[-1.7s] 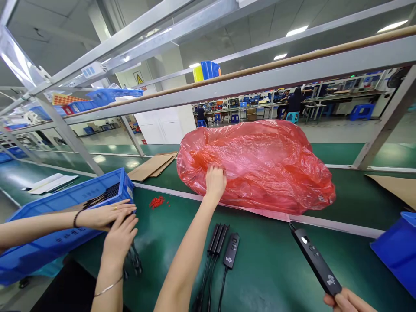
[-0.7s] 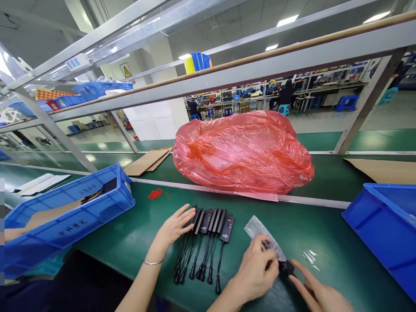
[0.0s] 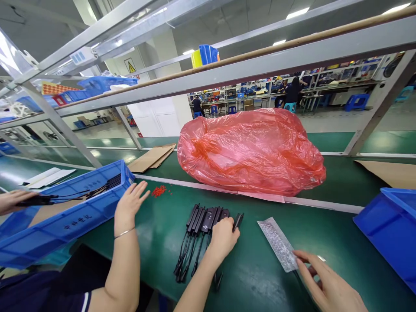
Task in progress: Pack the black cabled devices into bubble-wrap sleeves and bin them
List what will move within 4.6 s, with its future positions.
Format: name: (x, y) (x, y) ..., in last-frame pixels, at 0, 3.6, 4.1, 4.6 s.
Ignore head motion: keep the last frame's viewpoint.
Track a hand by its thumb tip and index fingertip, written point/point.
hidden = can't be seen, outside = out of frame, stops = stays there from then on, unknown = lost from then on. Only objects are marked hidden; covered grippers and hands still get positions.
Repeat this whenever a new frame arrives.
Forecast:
black cabled device: (237, 224) hidden hidden outside
right hand: (296, 264)/(293, 257) (312, 249)/(317, 250) unknown

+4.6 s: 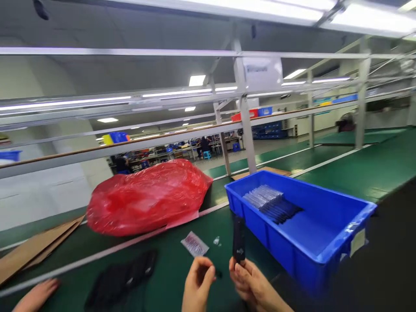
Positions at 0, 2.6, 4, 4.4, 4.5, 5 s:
black cabled device: (239, 240) hidden hidden (184, 248) (184, 248) (172, 240)
black cabled device: hidden (145, 256) (145, 256) (145, 256) (149, 254) (154, 247)
bubble-wrap sleeve: hidden hidden (160, 261) (183, 246) (183, 247) (171, 240)
left hand: (215, 261)/(212, 266) (140, 205)/(142, 203) (179, 284)/(177, 283) (158, 265)/(161, 265) (154, 266)/(155, 262) (154, 252)/(156, 257)

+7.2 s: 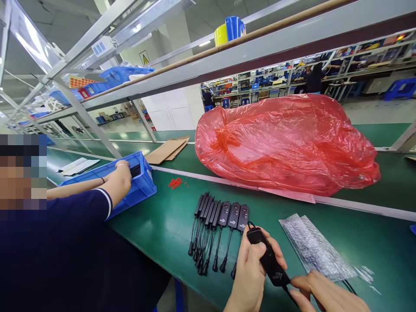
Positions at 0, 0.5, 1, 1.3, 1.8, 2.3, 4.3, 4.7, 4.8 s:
black cabled device: (267, 257) (267, 261) (270, 264) (270, 264) (269, 263) (280, 269) hidden hidden hidden
bubble-wrap sleeve: hidden hidden hidden hidden hidden hidden (267, 265) (266, 266) (262, 249)
left hand: (264, 238)/(267, 239) (265, 242)/(265, 242) (268, 249)/(269, 244) (268, 255)/(267, 237) (272, 262)/(262, 239) (273, 260)/(273, 243) (263, 260)/(263, 267) (268, 289)/(265, 292) (271, 266)/(266, 270)

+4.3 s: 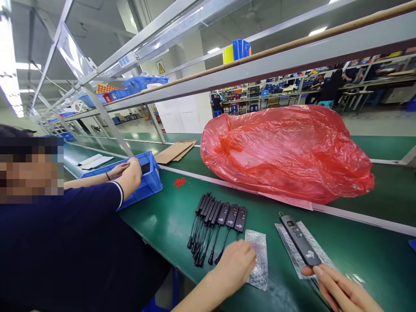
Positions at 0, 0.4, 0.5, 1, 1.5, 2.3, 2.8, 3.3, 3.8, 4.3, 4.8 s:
black cabled device: hidden hidden hidden (283, 263) (288, 244) (287, 239) stops
black cabled device: (240, 218) (240, 218) (240, 218) (240, 218) (240, 212) (270, 237) (266, 253) (270, 259) (270, 259) (269, 260) (275, 265)
bubble-wrap sleeve: (257, 259) (257, 261) (254, 246) (279, 256) (287, 243) (286, 238) stops
left hand: (255, 257)/(254, 263) (258, 285)/(255, 286) (262, 263)/(257, 266) (289, 285)/(294, 291) (241, 222)/(243, 215) (271, 239)/(271, 240) (263, 246)/(270, 237) (272, 265)/(262, 243) (275, 266)/(264, 245) (274, 267)/(263, 245) (276, 263)/(270, 246)

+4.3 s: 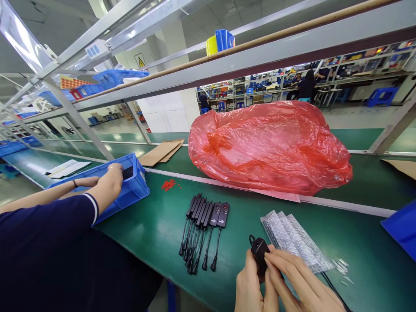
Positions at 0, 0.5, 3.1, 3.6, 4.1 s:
black cabled device: (309, 243) (309, 243) (309, 243) (308, 244) (289, 233)
black cabled device: (294, 237) (294, 237) (294, 237) (294, 237) (280, 232)
black cabled device: (280, 232) (280, 232) (280, 232) (280, 232) (271, 231)
black cabled device: (265, 263) (271, 268) (265, 256) (274, 249) (265, 235)
bubble-wrap sleeve: (309, 243) (309, 243) (309, 243) (308, 244) (289, 233)
bubble-wrap sleeve: (294, 237) (294, 237) (294, 237) (294, 237) (280, 232)
bubble-wrap sleeve: hidden hidden (251, 240) (270, 248) (264, 234)
left hand: (270, 269)/(258, 245) (271, 264)/(264, 245) (260, 259)/(262, 260) (258, 246)/(258, 247) (259, 236)/(258, 234)
right hand: (276, 278)/(262, 262) (290, 268)/(287, 270) (281, 277)/(285, 287) (307, 237)/(306, 243) (273, 224)/(279, 229)

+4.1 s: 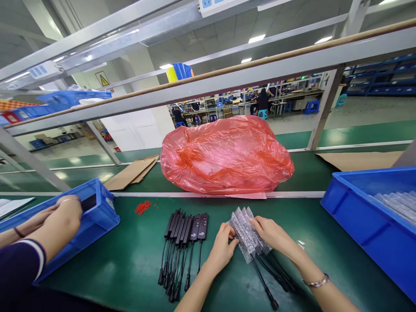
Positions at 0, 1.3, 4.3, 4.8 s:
black cabled device: (259, 230) outside hidden hidden
black cabled device: (252, 231) outside hidden hidden
black cabled device: (246, 232) outside hidden hidden
black cabled device: (242, 237) outside hidden hidden
bubble-wrap sleeve: (259, 230) outside hidden hidden
bubble-wrap sleeve: (252, 231) outside hidden hidden
bubble-wrap sleeve: (246, 232) outside hidden hidden
bubble-wrap sleeve: (242, 237) outside hidden hidden
left hand: (238, 240)/(236, 239) outside (377, 213)/(368, 217) (380, 216)/(365, 220)
right hand: (248, 225)/(254, 229) outside outside outside

